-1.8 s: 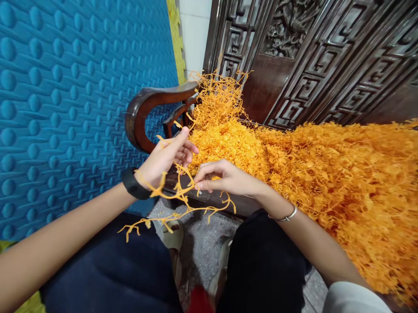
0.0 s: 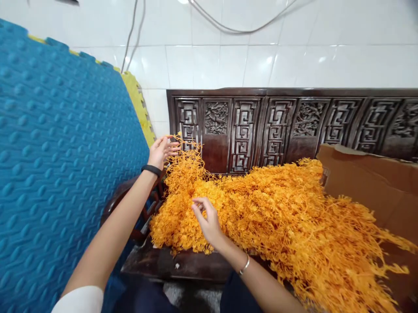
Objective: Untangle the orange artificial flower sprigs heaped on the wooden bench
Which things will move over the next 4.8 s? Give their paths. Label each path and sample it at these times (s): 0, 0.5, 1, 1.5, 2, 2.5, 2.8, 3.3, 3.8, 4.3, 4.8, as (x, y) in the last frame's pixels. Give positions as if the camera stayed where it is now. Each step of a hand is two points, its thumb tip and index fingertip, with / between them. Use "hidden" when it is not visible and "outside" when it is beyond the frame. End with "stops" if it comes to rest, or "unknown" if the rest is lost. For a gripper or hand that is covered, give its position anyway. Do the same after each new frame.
left hand: (168, 136)/(172, 138) (185, 152)/(183, 151) (204, 161)/(199, 148) (243, 232)/(240, 227) (241, 278)/(239, 275) (237, 261)/(235, 259) (241, 242)/(240, 242) (248, 275)/(246, 272) (242, 273)/(240, 271) (236, 268)/(235, 266) (235, 267)/(234, 266)
right hand: (193, 208)/(191, 204) (169, 229)/(165, 223) (158, 235)/(160, 234) unknown

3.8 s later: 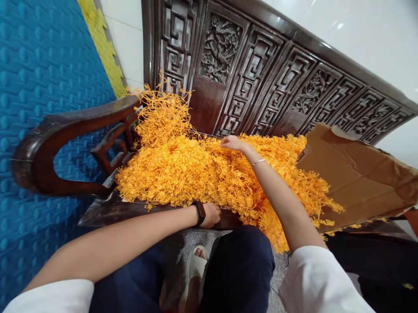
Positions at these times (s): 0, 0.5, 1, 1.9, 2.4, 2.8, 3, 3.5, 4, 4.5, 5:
orange artificial flower sprig: hidden hidden hidden hidden (307, 175) (323, 153) (330, 145) (350, 123) (375, 89) (327, 99) (322, 149)
left hand: (214, 223)/(213, 222) (210, 220)/(209, 218) (209, 219)/(208, 218) (251, 217)/(272, 214) (258, 217)/(283, 225) (273, 213)/(291, 206) (279, 213)/(289, 196) (266, 212)/(268, 205) (264, 210)/(267, 205) (264, 212)/(268, 203) (295, 225)/(293, 211)
right hand: (222, 145)/(221, 143) (240, 136)/(240, 135) (233, 171)/(229, 164) (265, 214)/(281, 188) (299, 171)/(297, 179) (317, 151)/(314, 156) (325, 142)/(316, 148) (351, 118)/(335, 121) (375, 83)/(355, 89) (324, 98)/(320, 103) (309, 150)/(309, 158)

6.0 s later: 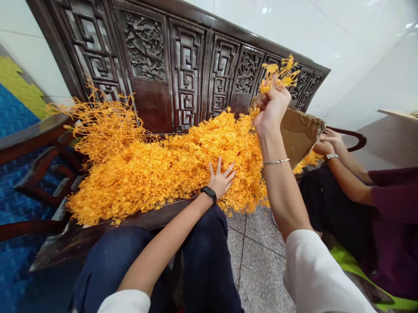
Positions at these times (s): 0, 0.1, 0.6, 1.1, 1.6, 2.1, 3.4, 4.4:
orange artificial flower sprig: (274, 81) (279, 77) (255, 76) (219, 165) hidden hidden hidden hidden
left hand: (233, 181)/(237, 171) (232, 181)/(237, 171) (231, 181)/(237, 172) (236, 185)/(236, 180) (217, 163)/(216, 177) (217, 173)/(211, 180) (198, 160)/(204, 161) (243, 198)/(246, 193)
right hand: (280, 64)/(270, 86) (279, 62)/(271, 84) (252, 70)/(240, 88) (220, 167)/(210, 160) (202, 193)/(197, 178) (238, 169)/(233, 159) (234, 146)/(233, 153) (247, 138)/(252, 139)

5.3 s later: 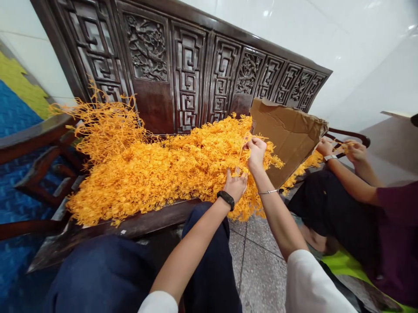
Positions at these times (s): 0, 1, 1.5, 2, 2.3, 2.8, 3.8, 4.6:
left hand: (246, 182)/(247, 175) (265, 188)/(266, 176) (229, 166)/(229, 159) (228, 182)/(231, 178) (227, 173)/(224, 164) (208, 162)/(202, 163) (207, 111)/(202, 114) (159, 153)/(158, 156)
right hand: (247, 136)/(246, 143) (234, 138)/(223, 132) (226, 131)/(232, 139) (235, 106)/(232, 115) (232, 125)/(233, 124) (219, 150)/(217, 151) (215, 145)/(215, 141) (237, 199)/(232, 195)

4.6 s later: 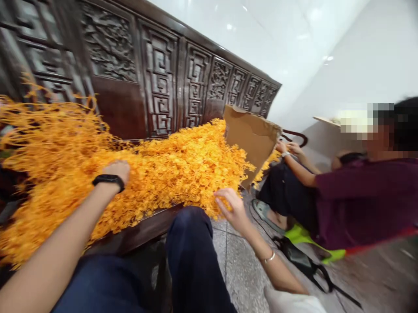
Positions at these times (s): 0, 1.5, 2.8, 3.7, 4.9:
orange artificial flower sprig: hidden hidden (172, 161) (148, 151) (53, 109)
left hand: (133, 163)/(132, 166) (162, 194)/(166, 177) (173, 156)/(174, 164) (139, 114)/(143, 124) (90, 135)/(91, 119)
right hand: (219, 200)/(214, 197) (173, 166)/(170, 162) (199, 142)/(202, 143) (185, 174)/(182, 165) (122, 173)/(122, 158)

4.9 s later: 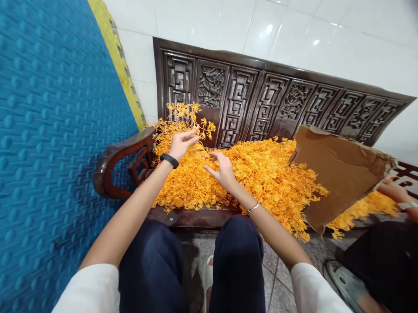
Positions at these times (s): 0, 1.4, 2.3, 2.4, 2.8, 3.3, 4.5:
orange artificial flower sprig: (190, 123) (141, 162) (159, 196) (143, 182) (124, 189) (151, 212) (159, 235)
left hand: (200, 138)/(201, 129) (175, 183)/(175, 170) (161, 190)/(163, 175) (154, 184)/(155, 169) (141, 184)/(137, 164) (135, 217)/(151, 204) (177, 201)/(177, 207)
right hand: (207, 165)/(208, 155) (230, 167)/(226, 166) (205, 182)/(203, 183) (197, 185)/(194, 185) (174, 210)/(170, 193) (192, 190)/(191, 191) (178, 194)/(183, 192)

